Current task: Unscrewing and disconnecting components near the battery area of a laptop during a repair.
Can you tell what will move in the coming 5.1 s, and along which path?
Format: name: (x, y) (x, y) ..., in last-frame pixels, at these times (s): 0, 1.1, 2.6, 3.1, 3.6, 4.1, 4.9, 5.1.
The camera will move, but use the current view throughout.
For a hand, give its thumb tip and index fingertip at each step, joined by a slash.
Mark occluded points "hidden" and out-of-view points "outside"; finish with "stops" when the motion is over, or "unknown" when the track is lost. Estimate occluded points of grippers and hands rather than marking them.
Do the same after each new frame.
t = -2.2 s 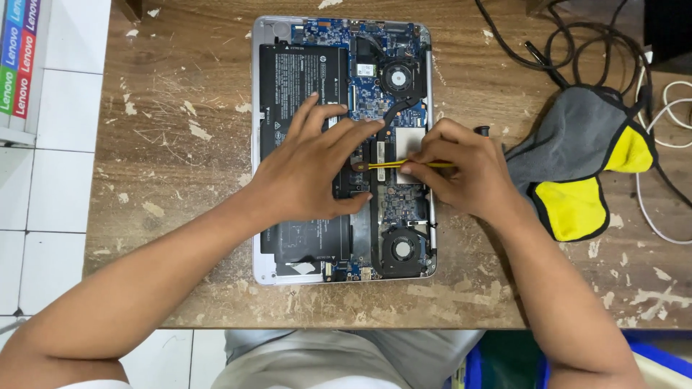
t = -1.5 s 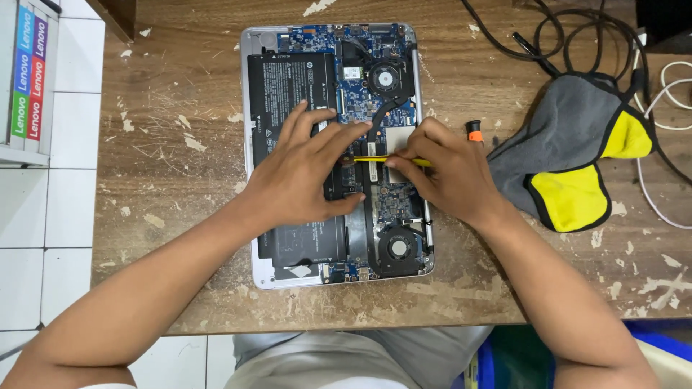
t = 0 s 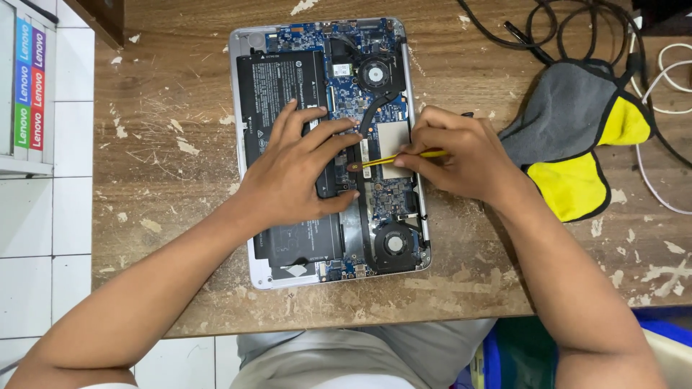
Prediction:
small yellow-handled brush: (397, 159) (398, 160) (410, 162) (412, 159) (411, 160) (411, 161) (404, 148) (406, 164)
right hand: (395, 163)/(410, 158) (398, 167)/(411, 162) (411, 166)/(427, 164) (413, 163)/(428, 162) (413, 163)/(429, 161) (414, 165)/(431, 164) (404, 157)/(417, 154) (407, 168)/(422, 165)

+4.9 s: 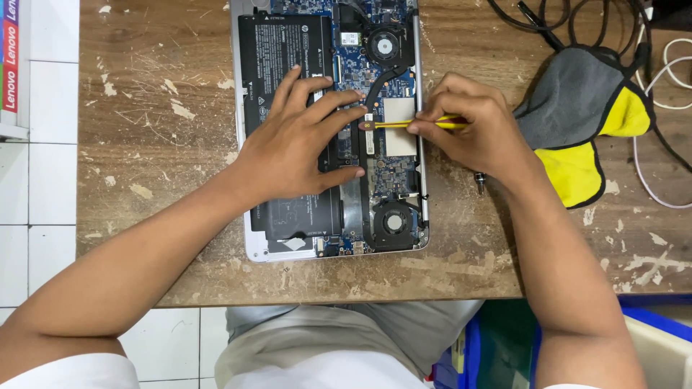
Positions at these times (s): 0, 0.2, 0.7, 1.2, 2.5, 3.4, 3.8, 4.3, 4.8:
small yellow-handled brush: (410, 124) (411, 141) (411, 126) (411, 128) (395, 129) (398, 127) (397, 132) (397, 129) (398, 126)
right hand: (409, 134)/(423, 131) (412, 146)/(428, 143) (411, 132)/(425, 128) (411, 133)/(427, 131) (396, 135)/(408, 132) (398, 135)/(412, 131) stops

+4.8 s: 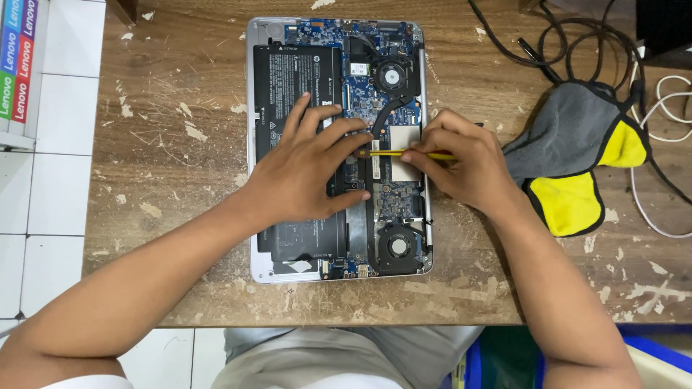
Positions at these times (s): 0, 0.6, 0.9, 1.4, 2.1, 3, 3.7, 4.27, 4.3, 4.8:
open laptop with exposed internals: (339, 149) (339, 149) (339, 149) (339, 149) (331, 154) (320, 166) (322, 166) (335, 179) stops
small yellow-handled brush: (403, 153) (404, 164) (403, 152) (418, 144) (413, 153) (406, 160) (402, 157) (400, 160) (400, 160) (407, 156)
left hand: (368, 202)/(370, 139) (369, 200)/(371, 137) (369, 200)/(371, 139) (369, 199)/(369, 136) (360, 197)/(358, 137) (279, 269)/(338, 158) (353, 273)/(330, 156) (409, 260)/(341, 168) stops
right hand: (402, 161)/(419, 160) (404, 171)/(417, 170) (404, 161)/(416, 159) (419, 148)/(435, 146) (413, 154)/(432, 153) (407, 164)/(422, 160) (406, 159)/(422, 156) (400, 161)/(416, 160) (401, 162)/(416, 160) (408, 157)/(427, 160)

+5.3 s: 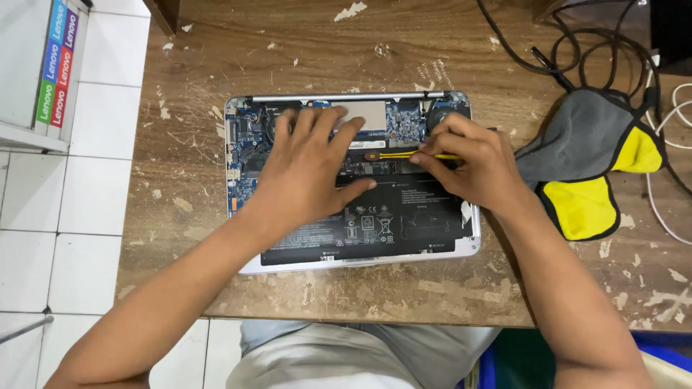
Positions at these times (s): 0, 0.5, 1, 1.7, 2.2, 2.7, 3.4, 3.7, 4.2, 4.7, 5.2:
small yellow-handled brush: (413, 156) (411, 152) (409, 161) (409, 152) (416, 150) (427, 156) (414, 170) (411, 172) (425, 170) (422, 173) (422, 178)
left hand: (374, 190)/(357, 126) (378, 182)/(379, 136) (371, 198)/(378, 137) (366, 201)/(369, 118) (365, 199)/(366, 118) (368, 197)/(365, 128) (375, 217)/(367, 130) (380, 216)/(370, 131) (380, 208)/(371, 131) stops
right hand: (412, 159)/(429, 160) (410, 156)/(425, 156) (410, 165)/(426, 164) (408, 154)/(426, 156) (415, 154)/(437, 159) (427, 160)/(445, 159) (414, 175)/(433, 175) (409, 177)/(431, 178) (425, 175)/(450, 175) (422, 177)/(443, 178) (424, 181)/(442, 182)

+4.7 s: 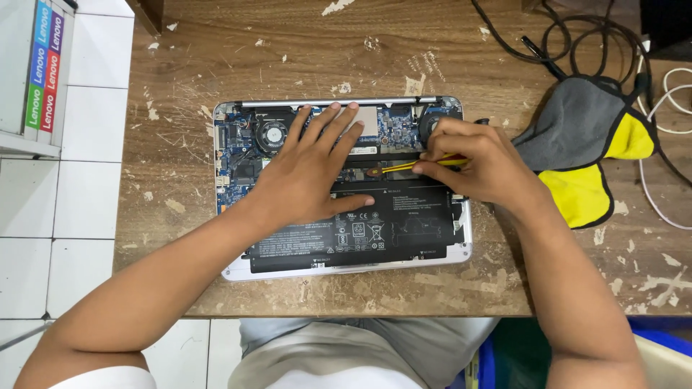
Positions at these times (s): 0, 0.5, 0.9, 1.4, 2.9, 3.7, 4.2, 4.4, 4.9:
small yellow-handled brush: (414, 166) (414, 171) (426, 156) (434, 157) (431, 151) (429, 156) (423, 156) (438, 146) (435, 135)
right hand: (414, 171)/(435, 170) (416, 174)/(435, 174) (424, 156)/(447, 158) (436, 162)/(462, 160) (433, 155)/(459, 156) (430, 160)/(455, 160) (426, 160)/(450, 160) (438, 147)/(462, 150) (435, 135)/(456, 137)

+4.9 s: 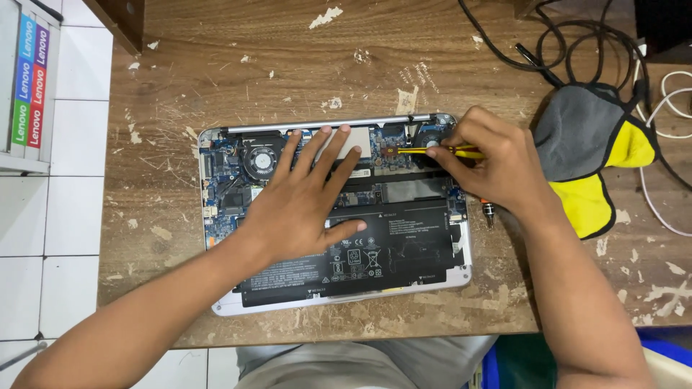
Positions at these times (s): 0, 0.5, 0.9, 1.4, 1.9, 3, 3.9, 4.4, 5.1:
small yellow-handled brush: (430, 151) (423, 161) (417, 165) (405, 165) (387, 167) (367, 164) (421, 159) (415, 165) (413, 166)
left hand: (368, 227)/(358, 152) (369, 230)/(359, 157) (368, 230)/(358, 158) (369, 231)/(358, 155) (363, 232)/(352, 152) (316, 213)/(324, 133) (325, 204)/(319, 143) (326, 186)/(322, 133) (323, 169)/(321, 124)
right hand: (430, 151)/(451, 154) (425, 162)/(447, 163) (418, 168)/(441, 171) (402, 170)/(426, 170) (383, 170)/(404, 169) (365, 169)/(388, 171) (422, 158)/(442, 162) (417, 161)/(433, 164) (415, 163)/(425, 164)

